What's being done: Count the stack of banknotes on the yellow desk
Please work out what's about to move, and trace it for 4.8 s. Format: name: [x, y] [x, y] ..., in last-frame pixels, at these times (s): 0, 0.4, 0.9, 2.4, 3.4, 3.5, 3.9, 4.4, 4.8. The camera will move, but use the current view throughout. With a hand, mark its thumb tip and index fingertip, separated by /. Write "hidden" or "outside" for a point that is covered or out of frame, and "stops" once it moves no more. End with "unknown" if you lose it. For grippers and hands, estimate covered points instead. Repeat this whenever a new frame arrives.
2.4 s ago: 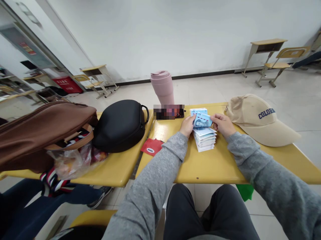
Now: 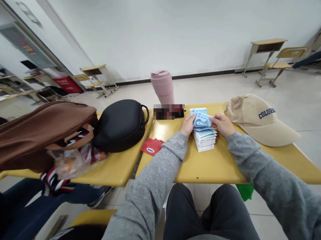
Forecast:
left hand: [196, 114]/[197, 117] [197, 114]/[197, 117] [196, 114]/[197, 117] [202, 118]/[201, 117] [196, 114]/[197, 118] [196, 114]/[197, 118] [196, 114]/[197, 117] [196, 114]/[197, 117] [199, 115]/[199, 116]

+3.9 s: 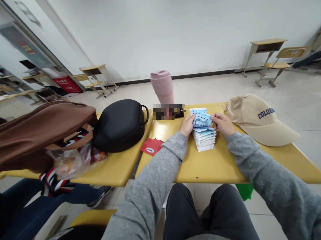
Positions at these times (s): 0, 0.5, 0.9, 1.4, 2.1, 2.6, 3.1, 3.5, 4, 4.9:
left hand: [195, 114]/[197, 117] [195, 114]/[197, 117] [198, 115]/[199, 116] [202, 118]/[200, 117] [196, 114]/[197, 116] [196, 114]/[197, 117] [197, 114]/[198, 116] [201, 117]/[200, 116] [201, 117]/[200, 116] [196, 113]/[198, 114]

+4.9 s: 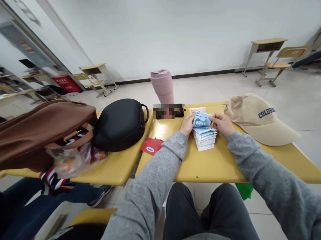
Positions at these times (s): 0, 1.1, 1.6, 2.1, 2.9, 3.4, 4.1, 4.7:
left hand: [196, 113]/[198, 114] [196, 113]/[199, 113] [200, 115]/[200, 115] [202, 117]/[201, 116] [196, 113]/[198, 115] [197, 113]/[198, 116] [197, 114]/[198, 116] [200, 117]/[200, 115]

